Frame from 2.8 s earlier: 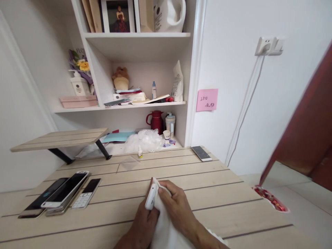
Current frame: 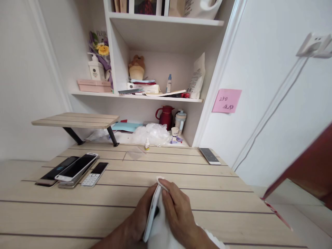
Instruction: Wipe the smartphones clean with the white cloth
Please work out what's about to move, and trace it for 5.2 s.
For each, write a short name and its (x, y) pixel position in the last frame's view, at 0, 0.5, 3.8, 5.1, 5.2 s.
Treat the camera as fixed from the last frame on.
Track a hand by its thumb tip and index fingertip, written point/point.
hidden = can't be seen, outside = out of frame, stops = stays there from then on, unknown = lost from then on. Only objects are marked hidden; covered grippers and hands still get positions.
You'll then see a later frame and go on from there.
white smartphone: (151, 211) (152, 211) (196, 153) stops
white cloth: (162, 228) (163, 227) hidden hidden (165, 213)
left hand: (158, 188)/(166, 198) (162, 187)/(174, 202) (199, 146)/(196, 146) (105, 176)/(102, 171) (107, 176)/(103, 170)

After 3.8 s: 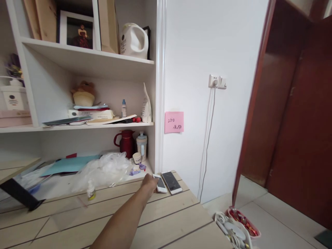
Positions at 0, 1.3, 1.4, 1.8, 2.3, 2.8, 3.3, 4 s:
left hand: (159, 175)/(158, 176) outside outside outside outside outside outside outside

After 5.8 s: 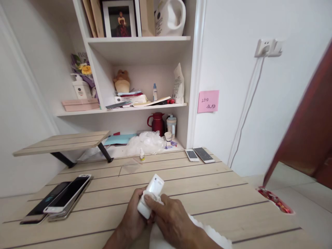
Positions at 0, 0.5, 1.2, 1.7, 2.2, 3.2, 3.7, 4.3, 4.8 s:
small white keypad phone: (151, 194) (152, 195) (151, 194) (151, 195) (151, 195) (150, 195) (151, 197) (153, 202) (154, 203)
left hand: (147, 189)/(153, 198) (148, 190)/(154, 200) (148, 191)/(150, 202) (147, 189)/(152, 199) (146, 189)/(154, 197) (148, 190)/(155, 192) (151, 192)/(156, 200) (154, 193)/(161, 195) (154, 193)/(161, 193)
right hand: (162, 208)/(150, 192) (161, 210)/(149, 196) (157, 218)/(145, 205) (159, 214)/(147, 202) (162, 205)/(152, 195) (163, 205)/(152, 192) (163, 203)/(153, 189) (169, 196)/(160, 182) (169, 196)/(160, 182)

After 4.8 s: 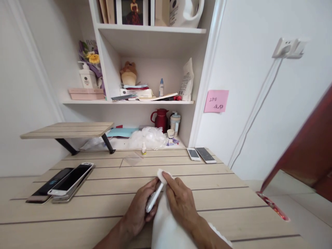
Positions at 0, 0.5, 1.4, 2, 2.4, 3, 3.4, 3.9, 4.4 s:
small white keypad phone: (155, 196) (152, 196) (152, 195) (152, 190) (152, 195) (149, 194) stops
white cloth: (167, 225) (165, 226) (164, 226) (158, 230) (158, 235) (162, 229) (164, 228) (154, 234) (152, 237)
left hand: (156, 187)/(162, 187) (154, 186)/(161, 187) (152, 185)/(158, 195) (147, 183)/(151, 204) (148, 186)/(155, 209) (147, 184)/(154, 202) stops
right hand: (170, 191)/(162, 176) (167, 196)/(158, 181) (167, 195)/(159, 179) (160, 203)/(150, 189) (161, 206)/(150, 192) (164, 199)/(155, 185) (166, 197)/(157, 182) (158, 209)/(148, 195) (156, 214)/(144, 200)

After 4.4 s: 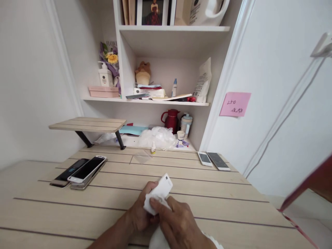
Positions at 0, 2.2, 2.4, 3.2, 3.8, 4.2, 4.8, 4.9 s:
small white keypad phone: (160, 192) (155, 199) hidden hidden (160, 197) (162, 197) (163, 195) (161, 198)
white cloth: (160, 235) (158, 228) (155, 227) (161, 227) (163, 220) (165, 222) (168, 222) (164, 221)
left hand: (158, 183)/(162, 201) (161, 182)/(162, 189) unknown
right hand: (165, 214)/(154, 198) (165, 212)/(155, 198) (163, 216)/(153, 201) (163, 207)/(165, 186) (169, 208)/(168, 188) (172, 203)/(169, 185) (176, 202)/(171, 184) (173, 207)/(168, 187)

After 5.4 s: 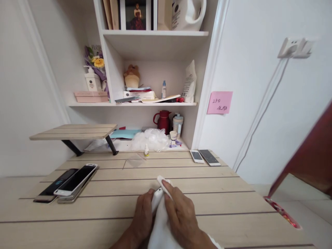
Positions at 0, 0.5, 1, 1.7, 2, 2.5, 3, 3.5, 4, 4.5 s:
small white keypad phone: (157, 197) (155, 203) (157, 199) (157, 199) (155, 200) (154, 202) (159, 199) (154, 204) (157, 201) (155, 201)
right hand: (168, 204)/(163, 186) (166, 208)/(161, 188) (171, 201)/(164, 185) (169, 205)/(165, 188) (166, 210)/(165, 191) (167, 207)/(167, 189) (174, 196)/(168, 184) (167, 209)/(164, 190) stops

